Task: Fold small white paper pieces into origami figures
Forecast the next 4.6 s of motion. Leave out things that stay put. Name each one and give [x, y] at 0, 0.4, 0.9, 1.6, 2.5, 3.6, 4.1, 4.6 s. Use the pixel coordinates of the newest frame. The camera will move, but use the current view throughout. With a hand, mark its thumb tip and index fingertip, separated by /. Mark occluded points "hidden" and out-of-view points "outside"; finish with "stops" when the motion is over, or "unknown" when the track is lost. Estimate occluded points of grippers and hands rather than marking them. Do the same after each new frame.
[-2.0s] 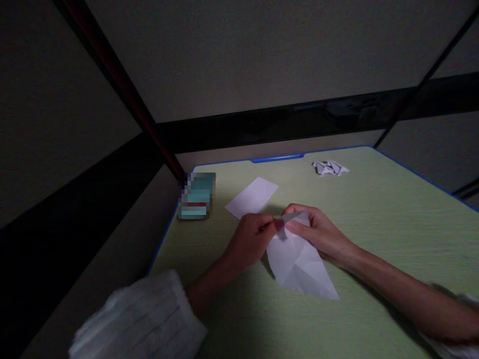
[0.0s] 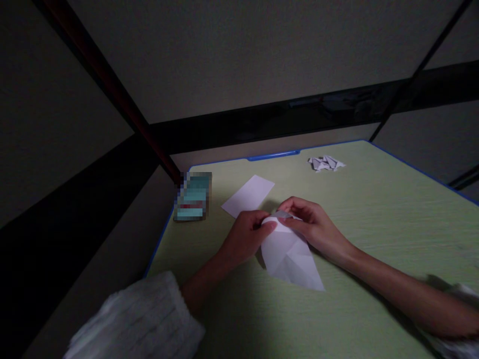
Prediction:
creased white origami paper: [289, 253] [289, 249] [286, 251] [292, 250] [284, 245] [288, 241] [292, 251] [292, 250]
left hand: [276, 224]/[273, 233] [276, 224]/[274, 232] [279, 227]/[279, 226] [278, 220]/[274, 236] [274, 222]/[277, 232] [274, 214]/[279, 226] [277, 217]/[283, 222] [278, 219]/[281, 228]
right hand: [278, 218]/[280, 215] [285, 224]/[282, 215] [298, 224]/[281, 222] [297, 226]/[278, 208] [280, 214]/[283, 219] [288, 214]/[281, 209] stops

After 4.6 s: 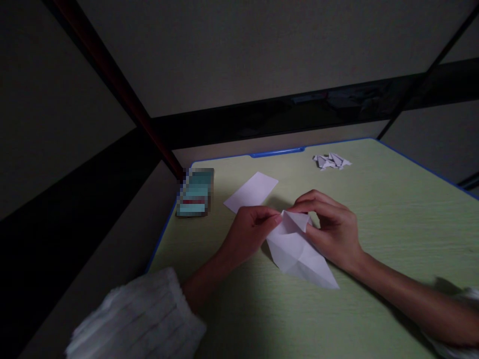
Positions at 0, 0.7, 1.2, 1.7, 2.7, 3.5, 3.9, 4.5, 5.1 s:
creased white origami paper: [297, 249] [280, 234] [283, 244] [285, 248] [290, 242] [286, 220] [288, 210] [271, 199] [272, 202]
left hand: [283, 218]/[286, 226] [271, 206]/[272, 212] [281, 214]/[276, 216] [280, 213]/[275, 223] [281, 213]/[274, 229] [275, 210]/[273, 225] [281, 219]/[278, 213] [257, 198]/[258, 212] [267, 203]/[266, 201]
right hand: [294, 215]/[287, 217] [289, 227]/[270, 220] [285, 214]/[281, 223] [282, 218]/[288, 228] [283, 216]/[295, 207] [291, 203]/[299, 196] [292, 204]/[301, 178] [277, 225]/[284, 200] [279, 215]/[288, 215]

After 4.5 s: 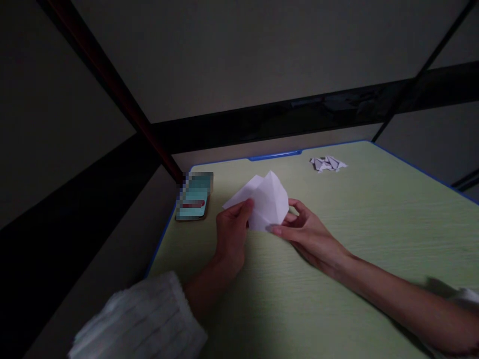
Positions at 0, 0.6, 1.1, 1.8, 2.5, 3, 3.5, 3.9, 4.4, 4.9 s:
creased white origami paper: [269, 202] [270, 205] [280, 210] [280, 211] [278, 214] [282, 209] [287, 210] [287, 211] [285, 223] [293, 225]
left hand: [255, 202]/[256, 215] [265, 206]/[264, 204] [271, 212]/[270, 213] [270, 213]/[269, 213] [267, 211]/[268, 213] [271, 215]/[272, 201] [268, 209]/[275, 204] [269, 206]/[273, 209] [277, 216]/[276, 215] [281, 220]/[279, 224]
right hand: [275, 228]/[281, 203] [277, 218]/[285, 218] [281, 210]/[282, 219] [279, 215]/[279, 223] [273, 223]/[282, 232] [278, 218]/[284, 224] [279, 214]/[284, 217] [279, 216]/[284, 220] [293, 218]/[289, 210] [291, 215]/[300, 213]

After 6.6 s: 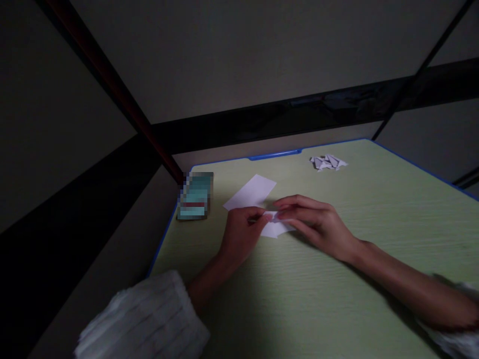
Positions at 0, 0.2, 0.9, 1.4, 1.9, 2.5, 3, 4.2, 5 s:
creased white origami paper: [275, 225] [278, 228] [280, 232] [281, 233] [280, 231] [283, 219] [291, 224] [290, 217] [300, 226]
left hand: [273, 216]/[276, 221] [273, 220]/[276, 232] [276, 221]/[272, 235] [279, 220]/[283, 232] [277, 213]/[285, 219] [269, 213]/[278, 215] [272, 221]/[285, 213] [267, 211]/[278, 212] [274, 220]/[286, 217]
right hand: [287, 222]/[276, 223] [283, 217]/[277, 222] [288, 219]/[277, 223] [284, 222]/[275, 223] [281, 222]/[273, 218] [289, 221]/[274, 198] [284, 224]/[283, 214] [283, 225]/[284, 196] [287, 221]/[290, 216]

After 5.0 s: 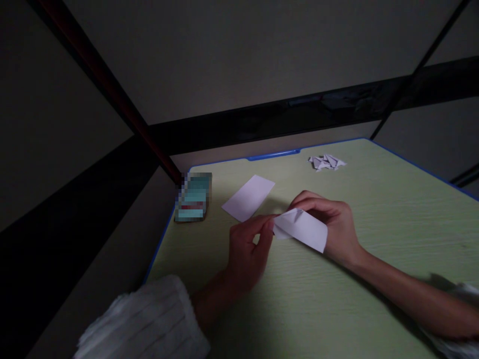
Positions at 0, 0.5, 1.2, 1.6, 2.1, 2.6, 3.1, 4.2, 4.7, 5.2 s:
creased white origami paper: [299, 227] [301, 227] [302, 225] [299, 221] [288, 227] [284, 224] [283, 234] [284, 220] [290, 231] [284, 232]
left hand: [273, 222]/[285, 218] [274, 222]/[286, 222] [275, 227]/[289, 224] [267, 230]/[280, 218] [271, 233]/[282, 223] [276, 217]/[283, 217] [277, 218]/[281, 230] [268, 208]/[274, 213] [284, 224]/[288, 236] [279, 223]/[278, 236]
right hand: [286, 222]/[289, 217] [288, 222]/[291, 220] [293, 218]/[291, 217] [295, 212]/[292, 199] [288, 227]/[282, 223] [285, 220]/[284, 225] [280, 217]/[289, 228] [295, 215]/[285, 205] [291, 218]/[287, 220] [288, 222]/[283, 224]

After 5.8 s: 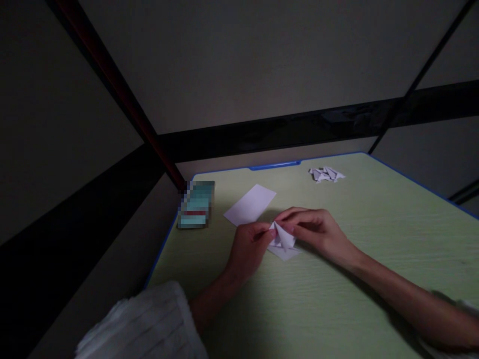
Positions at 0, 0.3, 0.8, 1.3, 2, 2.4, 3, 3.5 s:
creased white origami paper: [283, 241] [292, 250] [286, 247] [282, 243] [275, 228] [277, 232] [275, 235] [273, 236]
left hand: [277, 231]/[278, 245] [285, 240]/[285, 250] [286, 231]/[284, 244] [283, 227]/[279, 238] [270, 219]/[268, 223] [271, 220]/[269, 225] stops
right hand: [284, 228]/[280, 235] [290, 236]/[294, 234] [281, 230]/[295, 247] [281, 223]/[297, 248] [284, 220]/[290, 230] [288, 216]/[291, 231] [282, 229]/[291, 239] [280, 231]/[292, 242]

